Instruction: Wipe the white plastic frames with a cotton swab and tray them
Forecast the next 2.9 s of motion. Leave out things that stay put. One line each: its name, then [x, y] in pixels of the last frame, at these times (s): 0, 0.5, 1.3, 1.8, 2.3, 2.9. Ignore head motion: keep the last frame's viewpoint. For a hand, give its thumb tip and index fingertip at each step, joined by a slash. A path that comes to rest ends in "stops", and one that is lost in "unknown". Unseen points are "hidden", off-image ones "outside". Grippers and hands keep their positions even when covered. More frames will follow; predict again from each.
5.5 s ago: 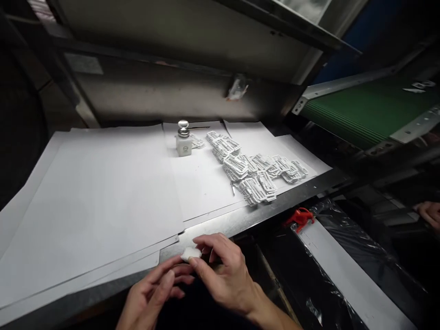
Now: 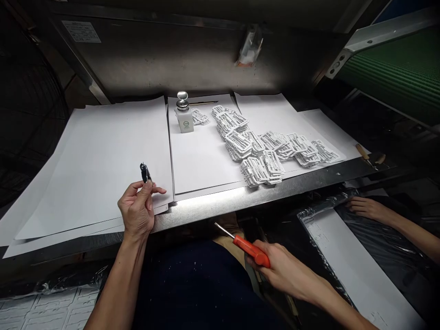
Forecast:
red air blow gun: [251, 250] [276, 239] [248, 192] [232, 185] [192, 159] [188, 186]
right hand: [259, 261]/[256, 262] [271, 244]/[277, 255] [245, 200]/[258, 212] [227, 193]/[241, 202] [188, 168]/[204, 177] [186, 194]/[203, 195]

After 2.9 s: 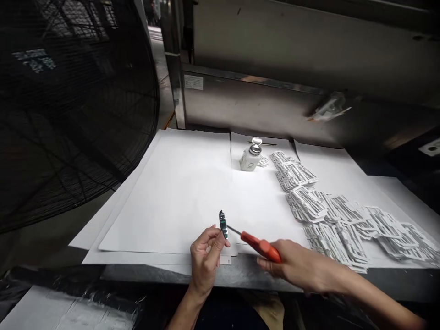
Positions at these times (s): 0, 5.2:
red air blow gun: [260, 246] [288, 276]
metal nail clipper: [223, 225] [212, 214]
left hand: [222, 235]/[226, 239] [214, 225]/[215, 220]
right hand: [261, 258]/[279, 266] [298, 306]/[296, 306]

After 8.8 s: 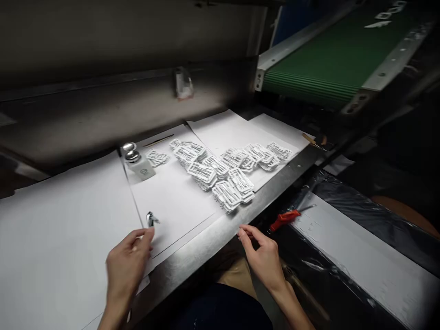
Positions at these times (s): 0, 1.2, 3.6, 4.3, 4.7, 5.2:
white cotton swab: hidden [204, 215] hidden [174, 190] [142, 167] [129, 156]
right hand: [242, 233]/[238, 228] [204, 220]/[204, 216] unknown

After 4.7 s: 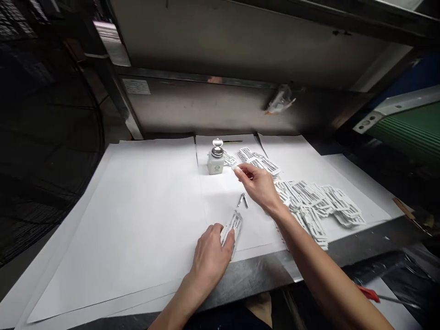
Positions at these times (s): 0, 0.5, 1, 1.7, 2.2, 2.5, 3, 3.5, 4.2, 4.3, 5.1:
white cotton swab: [235, 169] [216, 150] [218, 151] [218, 149] [238, 175] [234, 217] [234, 227] [212, 271] [230, 274] [220, 267] [228, 283]
small stack of white plastic frames: [232, 230] [234, 233] [240, 223] stops
single white plastic frame: hidden hidden [222, 234] [201, 249] [208, 253] [214, 255] [217, 257] [212, 248] [214, 247] [215, 246] [223, 250]
left hand: [233, 229]/[228, 239] [229, 228]/[228, 229] [218, 222]/[218, 232] [194, 227]/[215, 226] [204, 232]/[223, 231] [210, 233]/[230, 234] [213, 235]/[230, 236] [206, 231]/[224, 229] stops
right hand: [239, 169]/[236, 171] [220, 149]/[219, 151] [220, 149]/[221, 151] [222, 148]/[224, 148] [241, 173]/[241, 176] [235, 216]/[233, 216] [234, 231]/[230, 230] [216, 272]/[211, 270] [229, 279]/[223, 277] [224, 273]/[219, 270] [231, 284]/[225, 280]

